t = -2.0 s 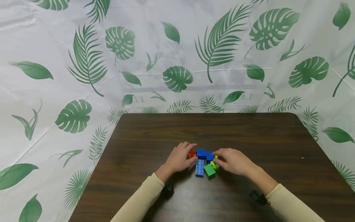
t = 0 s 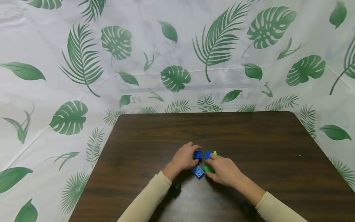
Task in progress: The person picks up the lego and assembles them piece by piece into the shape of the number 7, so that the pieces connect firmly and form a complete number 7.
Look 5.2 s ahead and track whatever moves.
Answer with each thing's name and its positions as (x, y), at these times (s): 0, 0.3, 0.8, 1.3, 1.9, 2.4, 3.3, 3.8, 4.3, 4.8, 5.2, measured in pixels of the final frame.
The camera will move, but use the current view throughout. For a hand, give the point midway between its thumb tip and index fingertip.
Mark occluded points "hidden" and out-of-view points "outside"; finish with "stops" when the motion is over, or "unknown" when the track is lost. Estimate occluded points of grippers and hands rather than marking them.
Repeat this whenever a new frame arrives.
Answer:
dark blue square brick: (209, 155) (209, 155) (209, 155) (209, 155) (209, 155) (209, 155) (208, 154) (209, 155) (210, 144) (202, 142) (199, 144)
green square brick: (208, 168) (208, 167) (206, 155) (201, 148) (198, 150) (199, 151) stops
right hand: (206, 169) (207, 168) (208, 155) (203, 147) (201, 149) (203, 150) (206, 154) (206, 155) (210, 144) (204, 143) (201, 145)

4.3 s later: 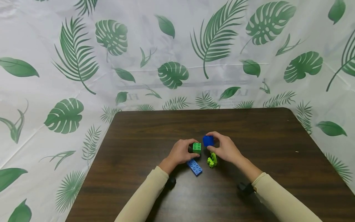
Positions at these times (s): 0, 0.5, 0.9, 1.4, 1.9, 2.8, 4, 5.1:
dark blue square brick: (209, 141) (201, 140) (198, 142) stops
long lime green plate: (214, 158) (214, 158) (214, 158) (214, 158) (214, 158) (214, 158) (213, 154) (205, 131)
right hand: (208, 141) (202, 141) (199, 142) (198, 143) (198, 143) (206, 144) (214, 154) (207, 132)

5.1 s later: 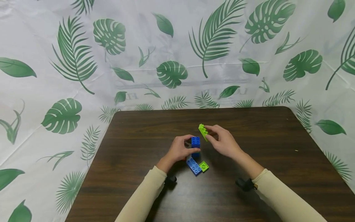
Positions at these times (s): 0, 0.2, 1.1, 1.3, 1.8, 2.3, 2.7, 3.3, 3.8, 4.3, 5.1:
long lime green plate: (204, 131) (196, 132) (190, 139) (190, 139) stops
small lime green plate: (204, 166) (204, 166) (204, 166) (204, 166) (204, 166) (204, 166) (204, 166) (204, 166) (205, 165) (206, 163) (186, 165)
left hand: (200, 145) (200, 144) (200, 145) (200, 145) (200, 145) (200, 145) (200, 145) (200, 146) (198, 147) (184, 147) (189, 166)
right hand: (206, 132) (200, 132) (195, 141) (195, 141) (196, 142) (196, 141) (197, 141) (203, 161) (205, 168) (206, 165) (191, 165)

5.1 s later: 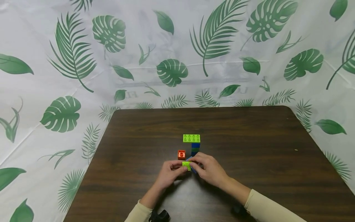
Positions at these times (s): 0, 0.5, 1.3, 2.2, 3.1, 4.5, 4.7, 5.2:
small lime green plate: (186, 165) (175, 145) (179, 138) (179, 141) stops
long light blue brick: (192, 165) (193, 164) (190, 149) (183, 135) stops
left hand: (189, 165) (178, 143) (180, 133) (180, 131) (183, 132) stops
right hand: (191, 164) (194, 170) (193, 154) (186, 136) (189, 132) (189, 132) (190, 132) (192, 128)

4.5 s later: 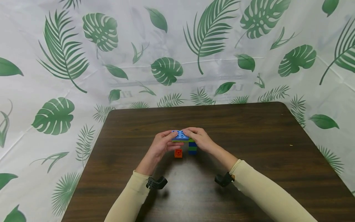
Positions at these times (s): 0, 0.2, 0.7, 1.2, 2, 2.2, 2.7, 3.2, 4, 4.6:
orange square brick: (178, 154) (178, 154) (178, 154) (178, 154) (181, 158) (184, 162) (192, 168) (198, 147) (195, 133) (194, 135)
right hand: (186, 131) (186, 131) (188, 127) (184, 159) (183, 163) (186, 164) (193, 168) (198, 148) (195, 134) (193, 136)

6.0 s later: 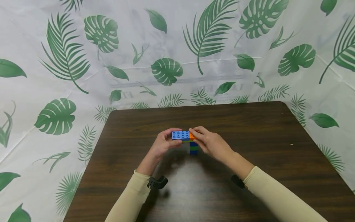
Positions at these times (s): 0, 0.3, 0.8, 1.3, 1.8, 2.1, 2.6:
dark blue square brick: (194, 152) (194, 153) (194, 152) (194, 152) (198, 162) (199, 167) (198, 172)
green square brick: (194, 149) (194, 148) (194, 149) (194, 148) (197, 152) (197, 156) (196, 161)
long light blue brick: (181, 135) (181, 135) (181, 135) (182, 134) (182, 133) (182, 135) (182, 142)
left hand: (183, 136) (184, 136) (183, 136) (178, 135) (176, 134) (176, 138) (176, 145)

